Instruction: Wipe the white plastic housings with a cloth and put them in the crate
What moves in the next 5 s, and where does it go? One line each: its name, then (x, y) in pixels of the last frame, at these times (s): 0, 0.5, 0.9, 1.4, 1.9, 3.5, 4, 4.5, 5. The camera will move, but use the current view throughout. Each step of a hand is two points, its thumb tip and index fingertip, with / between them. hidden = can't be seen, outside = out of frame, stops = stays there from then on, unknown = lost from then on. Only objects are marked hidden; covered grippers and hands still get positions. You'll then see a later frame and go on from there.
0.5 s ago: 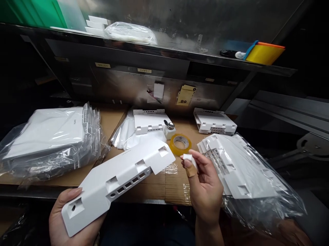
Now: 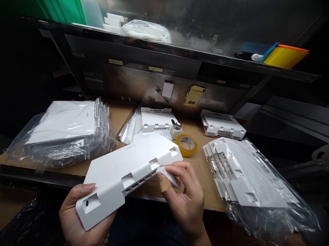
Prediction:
white plastic housing: (130, 173) (135, 171) (131, 170) (138, 169) (139, 169) (144, 170) (146, 169) (153, 173) (159, 171)
small white cloth: (167, 174) (139, 186) (129, 191) (141, 193) outside (196, 165) (203, 168) (197, 167) (206, 176)
right hand: (163, 176)/(163, 171) (139, 189)/(136, 186) (126, 197)/(122, 194) (136, 195)/(133, 193) outside (198, 165)/(193, 163) (206, 164)/(204, 161) (200, 162)/(196, 162) (208, 169)/(202, 168)

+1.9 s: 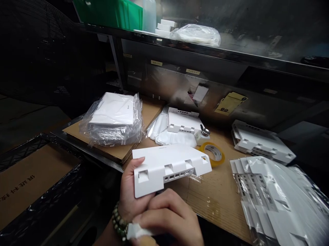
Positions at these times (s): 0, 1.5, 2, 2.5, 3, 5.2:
white plastic housing: (171, 166) (172, 168) (176, 168) (183, 173) (187, 173) hidden
small white cloth: (136, 231) (228, 179) (238, 185) (229, 182) (240, 195) (228, 162)
right hand: (140, 222)/(139, 222) (234, 180)/(224, 175) (245, 181)/(240, 177) (235, 178)/(228, 176) (247, 188)/(237, 185) (233, 165)/(231, 159)

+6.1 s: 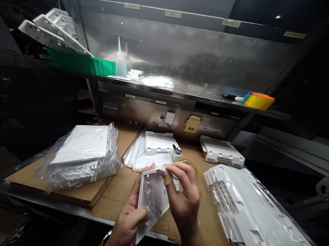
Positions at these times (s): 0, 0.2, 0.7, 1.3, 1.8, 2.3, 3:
white plastic housing: (153, 200) (153, 202) (148, 194) (178, 216) (196, 213) (193, 213) (189, 213)
small white cloth: (164, 169) (159, 172) (187, 168) (185, 171) stops
left hand: (152, 210)/(146, 170) (154, 210)/(146, 170) (119, 208)/(121, 171) (147, 180)/(150, 177) (154, 161)/(153, 157) (153, 157)/(152, 155) (154, 158)/(153, 153)
right hand: (168, 177)/(165, 171) (167, 177)/(164, 170) (188, 168)/(188, 166) (205, 206)/(196, 200) (223, 217)/(214, 206) unknown

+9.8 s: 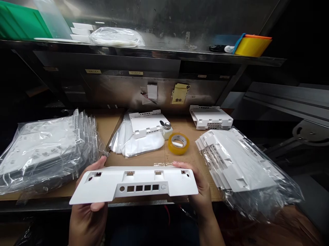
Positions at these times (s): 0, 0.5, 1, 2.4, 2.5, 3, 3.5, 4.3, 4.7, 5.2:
white plastic housing: (135, 184) (142, 186) (149, 184) (140, 182) (141, 181) (145, 184) (143, 183) (129, 160) (132, 160) (133, 162)
small white cloth: (178, 143) (178, 143) (178, 143) (178, 143) (178, 143) (178, 143) (178, 143) (173, 124) (167, 124) (147, 155)
left hand: (109, 185)/(103, 163) (107, 224)/(100, 174) (51, 217)/(102, 165) (93, 190)/(104, 182) (99, 182)/(109, 174) (124, 193)/(125, 191) (118, 192)/(118, 191) (130, 173)/(130, 163) (131, 174)/(130, 165) (132, 174)/(132, 166)
right hand: (181, 179)/(178, 166) (187, 180)/(186, 169) (192, 186)/(188, 176) (194, 188)/(186, 174) (192, 186)/(185, 174) (191, 182)/(186, 174) (190, 172)/(183, 164) (172, 125)/(172, 124) (169, 123)/(168, 125) (142, 154)/(139, 155)

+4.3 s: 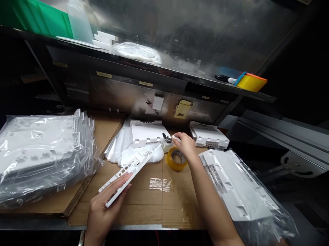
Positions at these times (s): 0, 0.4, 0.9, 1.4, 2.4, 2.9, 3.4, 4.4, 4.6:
white plastic housing: (129, 174) (131, 174) (133, 176) (133, 176) (129, 178) (141, 186) (152, 195) (137, 182) (136, 184)
small white cloth: (175, 139) (170, 138) (151, 171) (156, 164) (190, 147) (186, 169) (203, 187) (114, 240) (120, 238)
left hand: (128, 190)/(130, 177) (128, 190)/(129, 180) (130, 190)/(131, 181) (130, 190)/(131, 182) (125, 185)/(119, 181) (130, 198)/(127, 196) (104, 174)/(127, 160) (118, 167)/(122, 156) (120, 169)/(121, 156)
right hand: (175, 140)/(175, 138) (172, 137)/(170, 139) (146, 169)/(143, 170) (151, 163)/(148, 164) (189, 146)/(189, 145) (187, 161)/(181, 164) (206, 180)/(199, 180) (121, 239)/(112, 236) (124, 235)/(116, 237)

